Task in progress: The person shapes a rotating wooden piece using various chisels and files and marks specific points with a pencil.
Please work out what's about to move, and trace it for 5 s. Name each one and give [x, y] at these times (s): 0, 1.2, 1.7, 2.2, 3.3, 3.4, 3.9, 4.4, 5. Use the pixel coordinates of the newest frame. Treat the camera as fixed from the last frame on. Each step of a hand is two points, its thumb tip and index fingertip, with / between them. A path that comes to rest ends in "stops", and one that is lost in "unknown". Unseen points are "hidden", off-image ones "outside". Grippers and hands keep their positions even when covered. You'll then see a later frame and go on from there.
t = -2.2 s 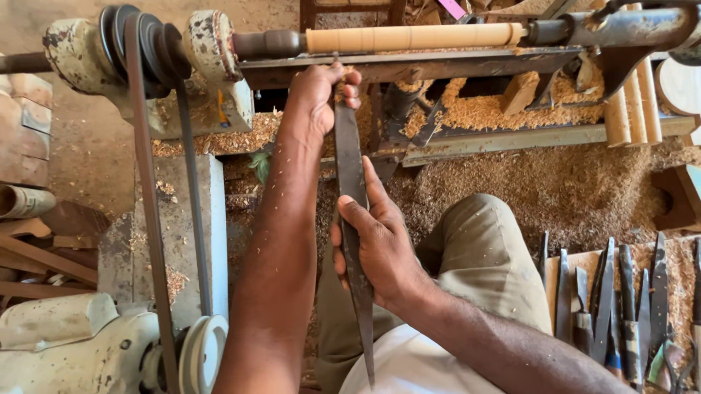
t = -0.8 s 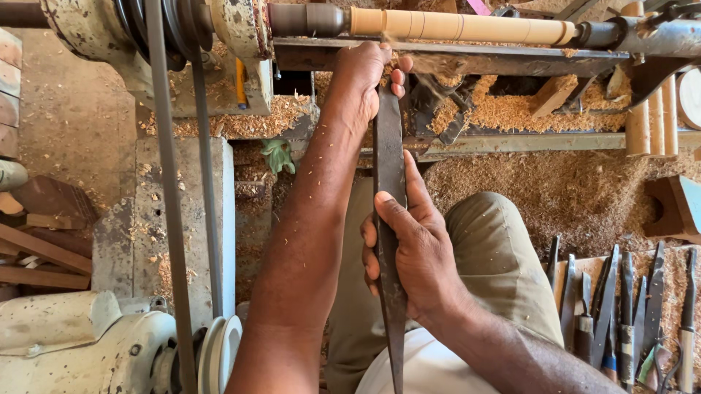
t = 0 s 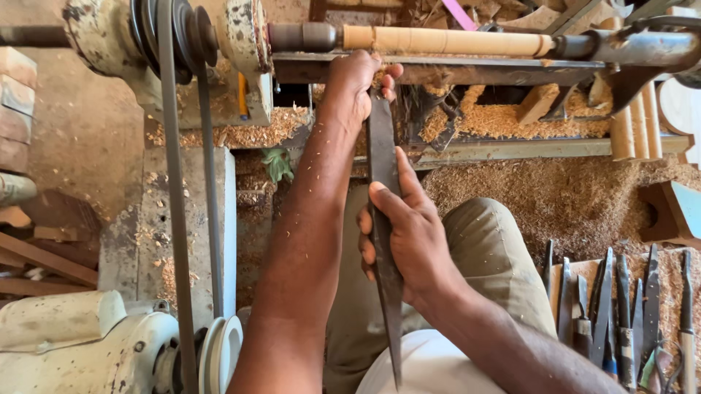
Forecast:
long flat steel turning chisel: [384, 208] [580, 308] [578, 313] [663, 227] stops
long pointed steel file chisel: [564, 304] hidden hidden outside [457, 194] [455, 194] [470, 190] [454, 194] [451, 195]
left hand: [375, 60]/[382, 56] [492, 82]/[478, 86] [528, 99]/[512, 91] [644, 251]/[612, 197] [421, 45]/[439, 54] [416, 42]/[432, 53] [412, 35]/[432, 52] [412, 39]/[426, 53] [423, 37]/[431, 50]
right hand: [375, 189]/[396, 146] [564, 337]/[552, 358] [562, 325]/[548, 344] outside [487, 219]/[484, 177] [486, 219]/[483, 177] [502, 209]/[494, 167] [484, 215]/[481, 176] [479, 219]/[479, 176]

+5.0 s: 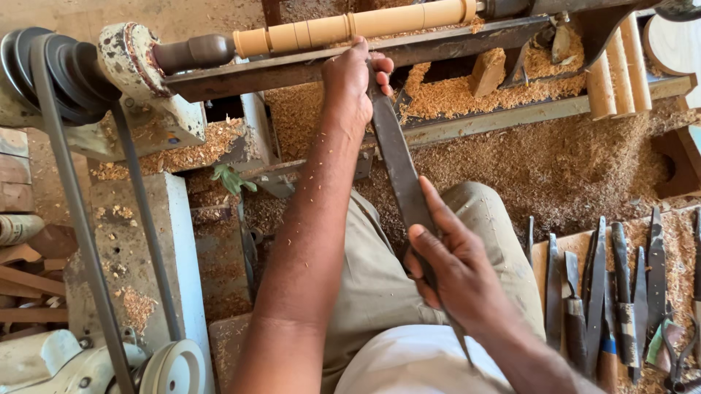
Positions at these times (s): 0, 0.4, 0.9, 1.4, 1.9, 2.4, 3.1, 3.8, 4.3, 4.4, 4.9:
long pointed steel file chisel: [411, 199] [433, 194] [430, 200] [437, 198] [448, 193] [448, 196] [461, 193] [466, 197] [458, 197] [456, 197] [449, 198]
left hand: [361, 38]/[375, 48] [355, 41]/[366, 46] [354, 43]/[368, 52] [364, 45]/[377, 53] [358, 41]/[376, 53] [361, 43]/[376, 53] [351, 47]/[364, 53] [350, 54]/[364, 61] [350, 55]/[362, 60] [350, 56]/[361, 60] [360, 54]/[370, 63]
right hand: [415, 233]/[423, 183] [443, 217]/[443, 170] [436, 220]/[437, 175] [448, 221]/[448, 176] [464, 213]/[459, 166] [461, 216]/[455, 169] [473, 209]/[464, 169] [480, 211]/[468, 173] [476, 212]/[464, 176] [471, 216]/[459, 178] [465, 228]/[459, 188]

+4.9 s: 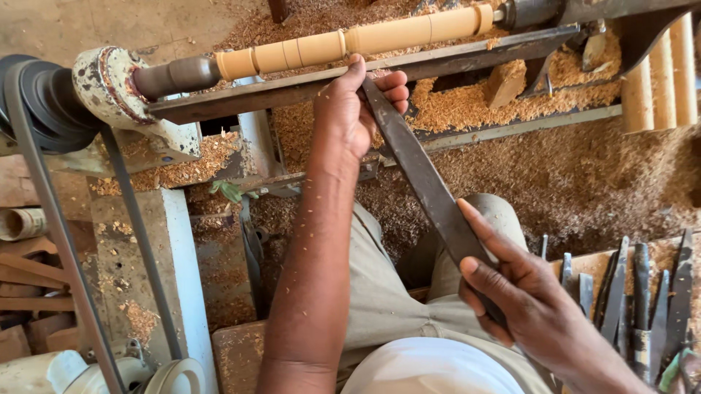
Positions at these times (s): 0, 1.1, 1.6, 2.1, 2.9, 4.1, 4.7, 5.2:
long pointed steel file chisel: [455, 230] [526, 209] [540, 203] [465, 229] [490, 224] [510, 220] [477, 222] [433, 245]
left hand: [359, 57]/[370, 67] [372, 57]/[387, 67] [377, 60]/[394, 70] [361, 61]/[383, 77] [353, 59]/[376, 72] [354, 61]/[374, 70] [350, 63]/[374, 75] [345, 59]/[373, 76]
right hand: [471, 268]/[468, 216] [546, 229]/[522, 182] [555, 219]/[521, 172] [484, 260]/[477, 209] [506, 248]/[489, 196] [525, 239]/[501, 189] [496, 248]/[480, 198] [439, 282]/[439, 216]

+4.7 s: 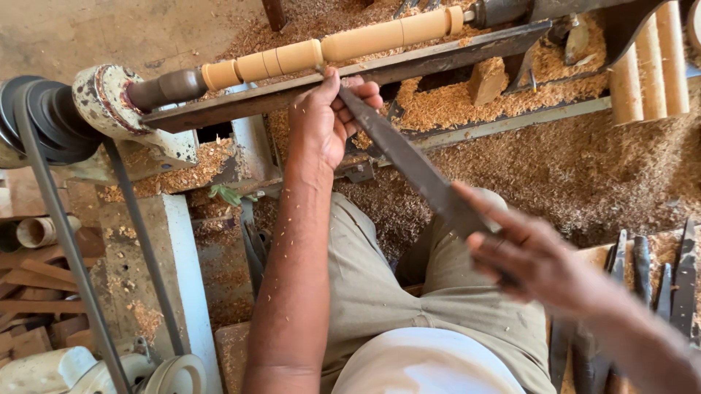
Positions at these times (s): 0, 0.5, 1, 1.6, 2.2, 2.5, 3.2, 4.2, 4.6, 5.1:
long pointed steel file chisel: [460, 217] [417, 240] [419, 238] [436, 214] [353, 242] [350, 240] [391, 225] [378, 231] [395, 226] [369, 233]
left hand: [332, 70]/[357, 80] [328, 66]/[356, 80] [333, 65]/[358, 78] [312, 69]/[339, 78] [305, 55]/[322, 62] [311, 54]/[329, 61] [304, 50]/[321, 54] [307, 53]/[321, 57] [294, 65]/[305, 62] [298, 60]/[311, 64]
right hand: [478, 241]/[464, 194] [420, 274]/[422, 212] [423, 272]/[428, 216] [438, 231]/[430, 179] [327, 269]/[346, 212] [316, 270]/[341, 211] [362, 252]/[369, 194] [349, 262]/[359, 202] [375, 245]/[375, 188] [352, 266]/[362, 208]

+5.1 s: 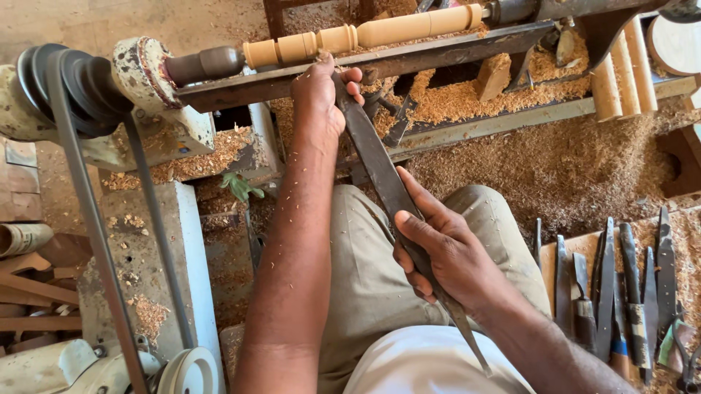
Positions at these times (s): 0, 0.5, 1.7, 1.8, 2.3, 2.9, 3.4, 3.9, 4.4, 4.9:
long pointed steel file chisel: [399, 206] [409, 206] [398, 206] [399, 206] [437, 193] [400, 205] [481, 166] [418, 203] [399, 211] [426, 198]
left hand: [327, 53]/[337, 58] [333, 55]/[342, 54] [326, 60]/[337, 66] [326, 62]/[335, 65] [325, 64]/[339, 71] [327, 63]/[338, 71] [327, 60]/[336, 65] [329, 62]/[349, 76] [327, 63]/[342, 73] [322, 63]/[343, 73]
right hand: [402, 219]/[401, 174] [408, 217]/[406, 170] [406, 214]/[403, 172] [409, 216]/[404, 172] [453, 198]/[435, 164] [414, 213]/[403, 172] [490, 150]/[449, 124] [430, 209]/[418, 170] [405, 220]/[401, 174] [432, 200]/[417, 160]

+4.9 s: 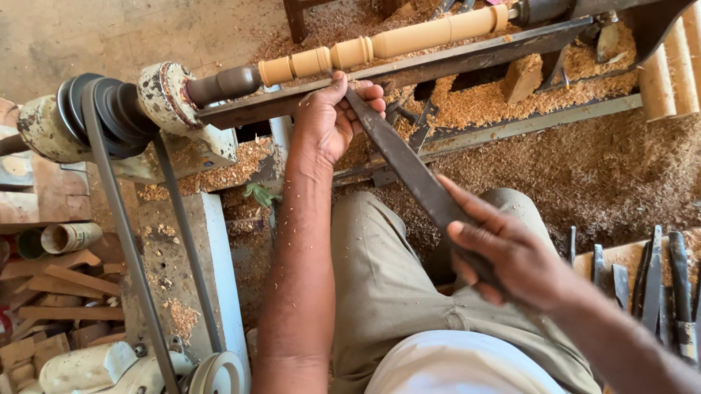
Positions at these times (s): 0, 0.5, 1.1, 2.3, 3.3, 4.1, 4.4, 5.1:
long pointed steel file chisel: [447, 214] [453, 214] [445, 214] [397, 221] [369, 233] [405, 224] [391, 226] [385, 231]
left hand: [338, 72]/[359, 81] [338, 73]/[360, 81] [340, 70]/[366, 81] [337, 62]/[352, 69] [349, 56]/[361, 63] [342, 61]/[357, 68] [343, 62]/[359, 71] [347, 61]/[363, 73]
right hand: [453, 222]/[438, 175] [460, 223]/[444, 175] [452, 222]/[440, 177] [387, 241]/[394, 190] [349, 254]/[369, 201] [388, 244]/[396, 191] [376, 250]/[390, 195] [360, 254]/[379, 202]

